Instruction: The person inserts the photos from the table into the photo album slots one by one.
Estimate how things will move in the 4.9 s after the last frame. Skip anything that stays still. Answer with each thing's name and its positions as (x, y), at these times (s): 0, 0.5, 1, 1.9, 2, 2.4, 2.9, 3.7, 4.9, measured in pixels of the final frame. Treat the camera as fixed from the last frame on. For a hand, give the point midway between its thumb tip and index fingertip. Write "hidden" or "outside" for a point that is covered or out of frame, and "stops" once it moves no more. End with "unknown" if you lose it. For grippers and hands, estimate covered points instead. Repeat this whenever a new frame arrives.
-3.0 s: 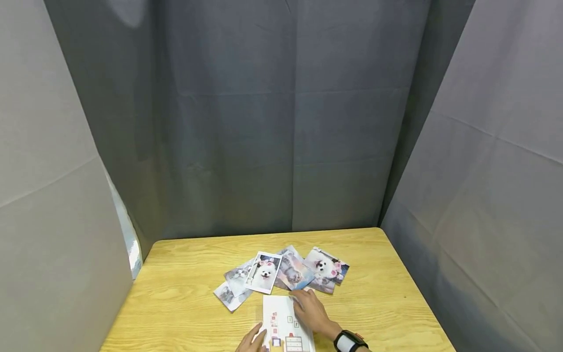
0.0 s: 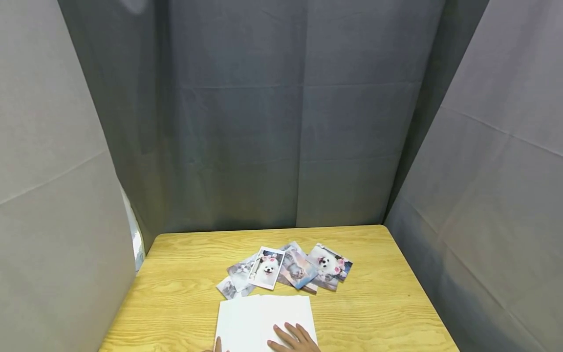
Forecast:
white-bordered puppy photo: (267, 268) (267, 268) (267, 268) (267, 268) (267, 268) (269, 268) (264, 267) (272, 292) (294, 282)
right hand: outside (274, 351) (276, 349) (274, 346) (274, 347) (274, 346) (273, 347) (285, 302) (306, 276)

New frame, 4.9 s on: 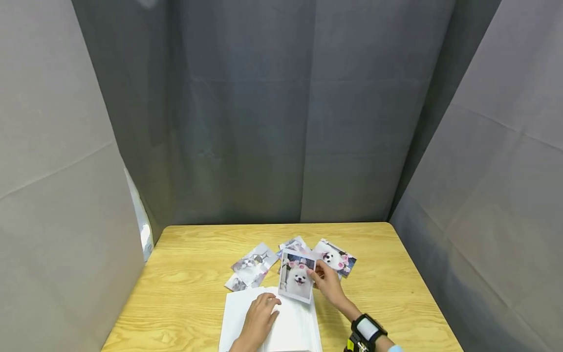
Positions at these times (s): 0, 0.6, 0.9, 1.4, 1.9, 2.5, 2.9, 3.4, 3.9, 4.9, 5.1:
white-bordered puppy photo: (297, 276) (290, 257) (290, 259) (290, 267) (288, 274) (287, 273) (285, 279) (285, 282) (285, 290) (285, 299) (285, 303)
left hand: (281, 306) (288, 308) (288, 308) (288, 308) (287, 307) (290, 315) (292, 338) stops
right hand: (310, 270) (306, 247) (307, 252) (305, 253) (304, 259) (296, 251) (293, 255) (293, 261) (291, 267) (291, 275) (291, 278)

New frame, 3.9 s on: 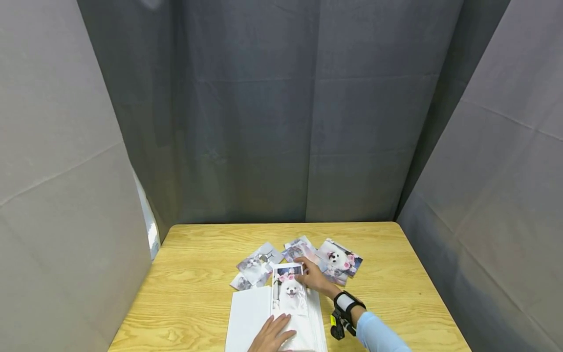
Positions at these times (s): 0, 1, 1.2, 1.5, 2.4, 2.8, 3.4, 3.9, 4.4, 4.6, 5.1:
white-bordered puppy photo: (289, 289) (290, 299) (290, 303) (290, 307) (290, 316) (283, 313) hidden hidden hidden hidden hidden
left hand: (297, 338) (297, 338) (297, 338) (298, 337) (297, 337) (283, 309) (256, 293) (244, 308) (247, 315) (248, 316) (250, 312)
right hand: (296, 266) (296, 275) (295, 278) (295, 281) (295, 284) (292, 284) (265, 315) (272, 320) (295, 311) (302, 308) (305, 307)

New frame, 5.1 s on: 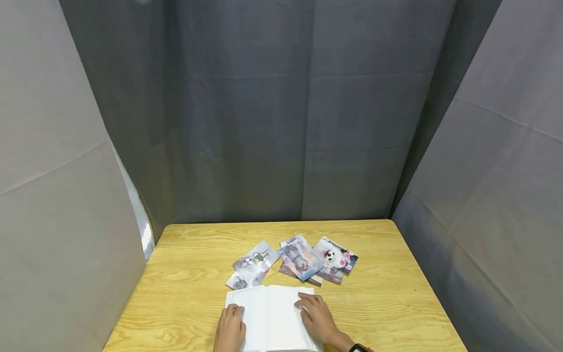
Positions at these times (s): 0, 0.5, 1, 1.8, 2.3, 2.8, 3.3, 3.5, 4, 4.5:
gray kitten photo: (256, 261) (256, 261) (256, 261) (260, 261) (260, 258) (258, 259) (259, 258) (263, 266) (271, 289) hidden
left hand: (246, 311) (247, 271) (250, 271) (249, 266) (249, 263) (246, 260) (247, 270) (253, 280) (260, 295) unknown
right hand: (301, 305) (300, 306) (300, 306) (300, 306) (299, 306) (300, 306) (294, 298) (287, 288) (289, 297) unknown

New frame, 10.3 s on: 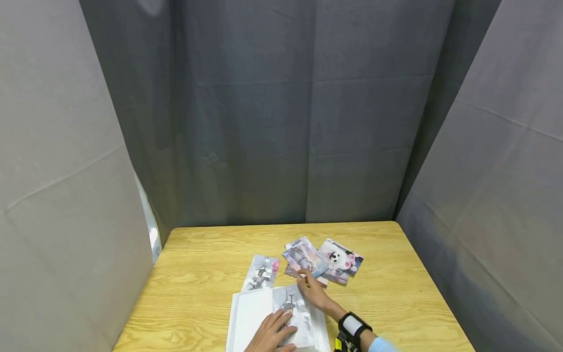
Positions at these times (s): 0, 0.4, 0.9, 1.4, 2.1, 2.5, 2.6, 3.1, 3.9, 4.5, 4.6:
gray kitten photo with pink flowers: (260, 274) (260, 274) (260, 274) (260, 274) (260, 274) (260, 274) (260, 274) (263, 272) (259, 271) (252, 265) (252, 264)
left hand: (297, 334) (288, 309) (273, 298) (256, 299) (248, 318) (250, 321) (252, 315) (257, 276) (254, 269) (245, 259) (245, 259)
right hand: (299, 274) (294, 279) (275, 294) (260, 313) (279, 320) (303, 314) stops

